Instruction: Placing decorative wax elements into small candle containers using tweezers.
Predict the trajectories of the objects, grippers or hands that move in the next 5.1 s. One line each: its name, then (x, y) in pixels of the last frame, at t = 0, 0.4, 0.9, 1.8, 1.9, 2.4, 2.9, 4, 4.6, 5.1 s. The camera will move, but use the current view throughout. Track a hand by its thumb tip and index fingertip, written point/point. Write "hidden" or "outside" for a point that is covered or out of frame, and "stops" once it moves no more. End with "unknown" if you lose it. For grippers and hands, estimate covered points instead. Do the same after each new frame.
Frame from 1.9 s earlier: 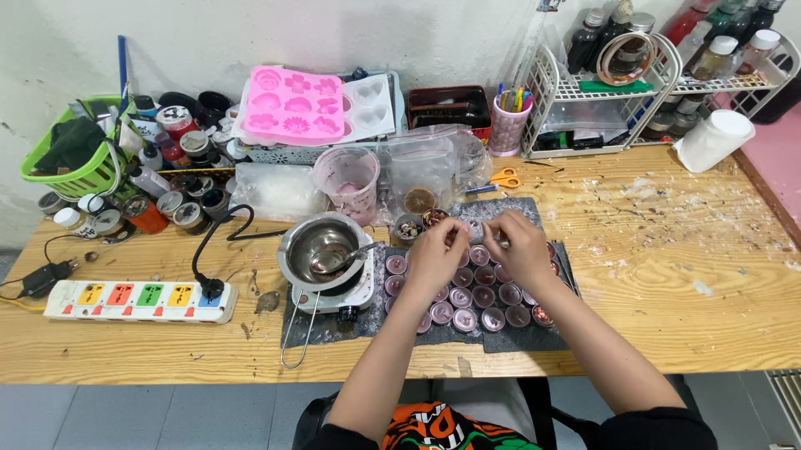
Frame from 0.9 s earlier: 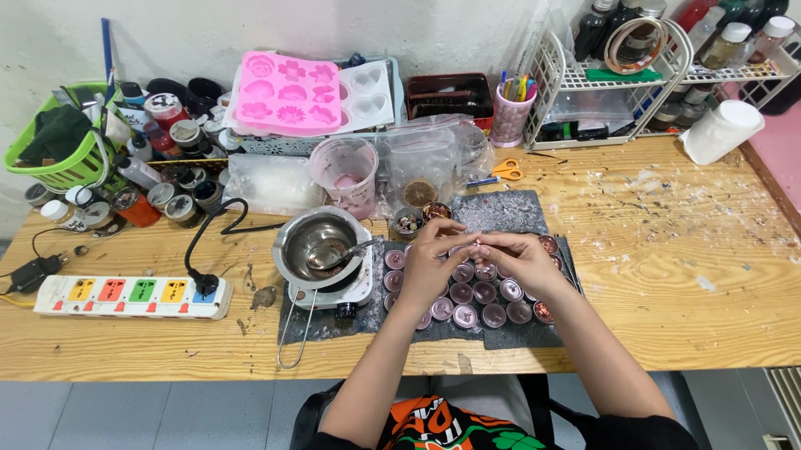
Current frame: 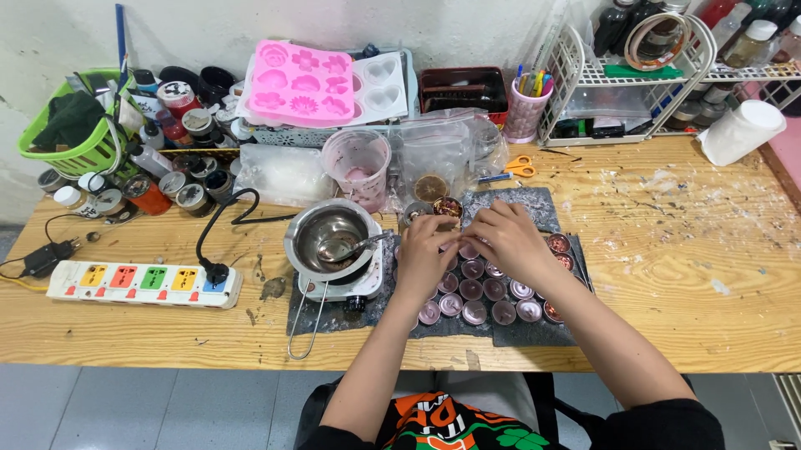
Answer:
small pale wax piece: hidden hidden hidden hidden hidden hidden hidden (544, 244) (531, 256) (518, 259)
left hand: (459, 247)/(459, 236) (439, 244)/(442, 229) (440, 245)/(442, 231) (457, 231)/(458, 219) (463, 227)/(466, 217) (510, 217)/(511, 216) (509, 220)/(508, 218) (544, 254)/(542, 241) (522, 265)/(526, 255) (515, 268)/(512, 257)
right hand: (470, 244)/(469, 235) (451, 243)/(454, 234) (452, 243)/(453, 237) (545, 186)/(545, 177) (549, 191)/(550, 181) (531, 205)/(530, 201) (544, 202)/(538, 193) (552, 252)/(551, 242) (542, 265)/(541, 252) (526, 265)/(523, 253)

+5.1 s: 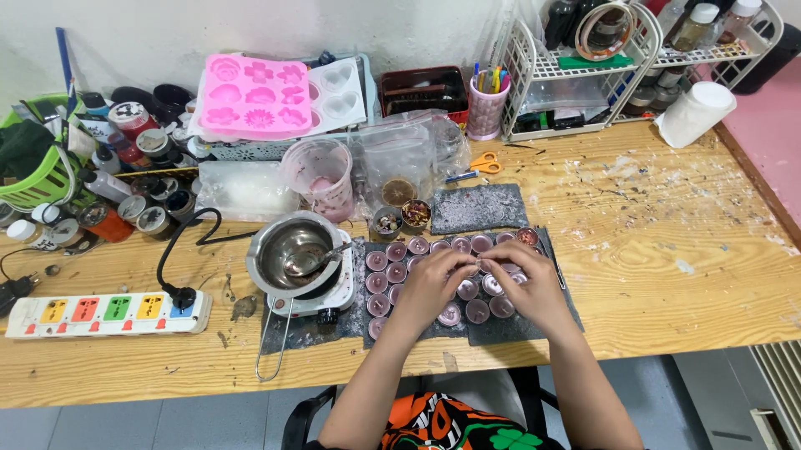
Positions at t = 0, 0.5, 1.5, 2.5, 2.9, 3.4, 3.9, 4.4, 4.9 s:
small pale wax piece: (478, 261) (470, 275) (476, 257) (479, 262) hidden hidden hidden (434, 250) (457, 241)
left hand: (475, 270)/(473, 259) (468, 279)/(466, 277) (467, 259)/(435, 272) (477, 266)/(446, 270) (460, 241)/(437, 245) (430, 232)/(428, 244) (421, 232)/(427, 244) (424, 232)/(450, 218) (457, 245)/(453, 231)
right hand: (487, 266)/(483, 254) (475, 280)/(474, 271) (482, 267)/(482, 256) (488, 265)/(508, 261) (500, 248)/(518, 243) (482, 241)/(497, 236) (483, 237)/(495, 232) (436, 267)/(443, 254) (462, 250)/(460, 247)

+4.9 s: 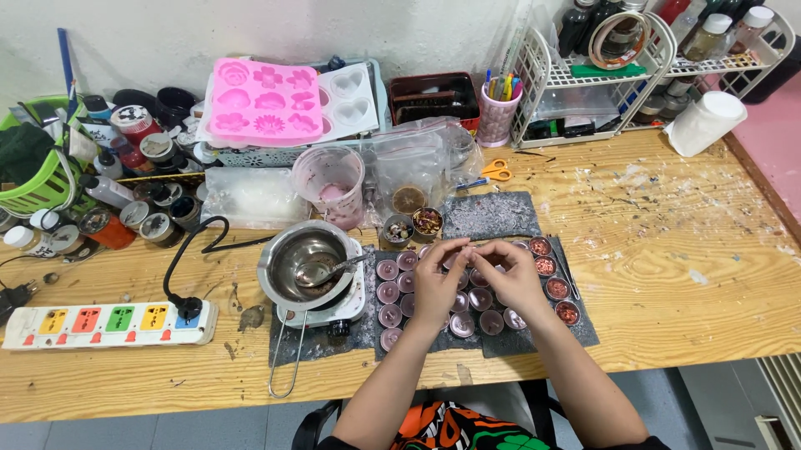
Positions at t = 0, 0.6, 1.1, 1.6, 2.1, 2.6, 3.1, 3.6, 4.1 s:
left hand: (470, 253)/(465, 239) (454, 244)/(455, 231) (439, 248)/(440, 232) (440, 245)/(439, 231) (446, 226)/(448, 223) (450, 229)/(450, 227) (450, 232)/(449, 224) (485, 232)/(484, 225) (508, 251)/(502, 246)
right hand: (474, 258)/(472, 255) (478, 255)/(480, 248) (456, 265)/(458, 256) (475, 243)/(472, 234) (455, 207)/(456, 202) (453, 200)/(453, 199) (472, 186)/(476, 185) (488, 227)/(482, 228) (518, 254)/(517, 244)

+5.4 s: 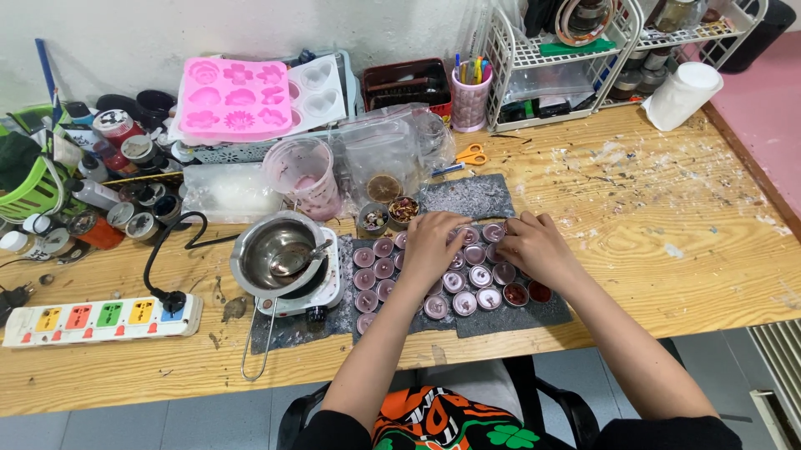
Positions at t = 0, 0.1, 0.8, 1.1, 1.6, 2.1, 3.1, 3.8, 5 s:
left hand: (465, 235)/(468, 221) (462, 232)/(463, 218) (473, 214)/(482, 203) (474, 215)/(482, 197) (483, 233)/(482, 227) (478, 246)/(476, 230) (478, 258)/(477, 242) (480, 260)/(477, 244) (428, 237)/(432, 222)
right hand: (498, 258)/(501, 248) (500, 253)/(504, 243) (497, 185)/(501, 183) (511, 178)/(511, 177) (492, 243)/(484, 245) (491, 242)/(486, 236) (485, 251)/(488, 242) (484, 256)/(489, 247) (479, 219)/(479, 211)

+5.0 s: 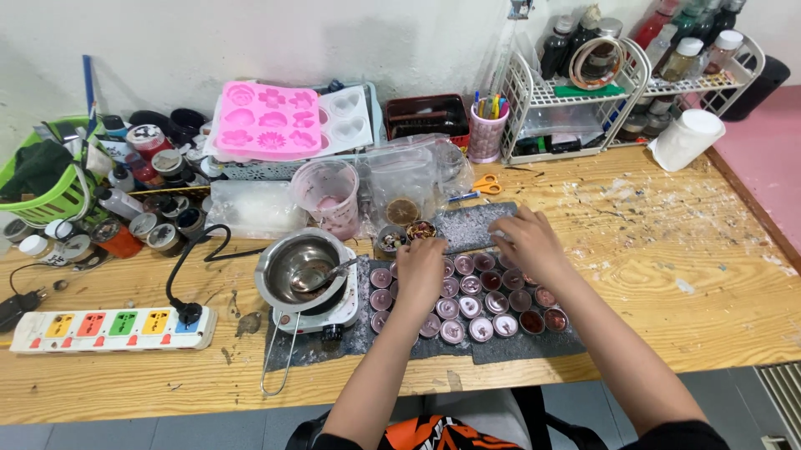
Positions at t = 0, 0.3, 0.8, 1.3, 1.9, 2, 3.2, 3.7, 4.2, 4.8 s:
small pale wax piece: hidden hidden hidden (480, 235) (470, 257) (471, 260) (480, 266) (476, 266) (479, 268) (487, 270)
left hand: (443, 256)/(446, 241) (441, 241)/(437, 239) (445, 241)/(441, 231) (473, 236)/(475, 230) (465, 256)/(468, 253) (465, 257)/(468, 255) (478, 266)/(478, 266) (476, 267)/(474, 266) (476, 274)/(472, 268) (485, 283)/(482, 270)
right hand: (493, 241)/(493, 233) (454, 235)/(452, 228) (453, 229)/(450, 224) (487, 247)/(484, 241) (474, 275)/(475, 266) (474, 276)/(476, 268) (479, 276)/(484, 269) (480, 282)/(482, 274) (488, 275)/(486, 263) (494, 278)/(494, 266)

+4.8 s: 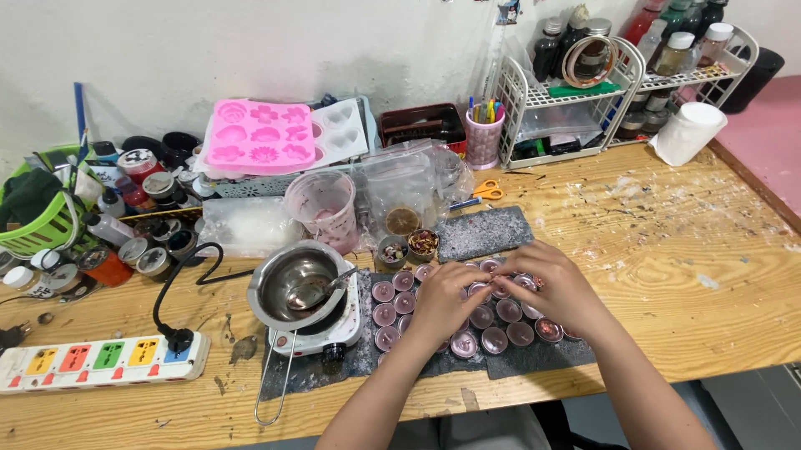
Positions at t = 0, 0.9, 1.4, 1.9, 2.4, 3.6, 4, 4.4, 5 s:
left hand: (492, 292)/(488, 278) (502, 302)/(505, 284) (510, 314)/(516, 300) (508, 313)/(514, 299) (475, 271)/(475, 254) (491, 247)/(489, 243) (492, 247)/(491, 244) (490, 249)/(489, 243) (508, 245)/(507, 224)
right hand: (501, 284)/(500, 272) (556, 303)/(553, 292) (558, 326)/(550, 318) (551, 329)/(547, 320) (551, 256)/(547, 243) (511, 239)/(506, 236) (510, 241)/(506, 236) (511, 243)/(515, 233) (527, 218)/(520, 216)

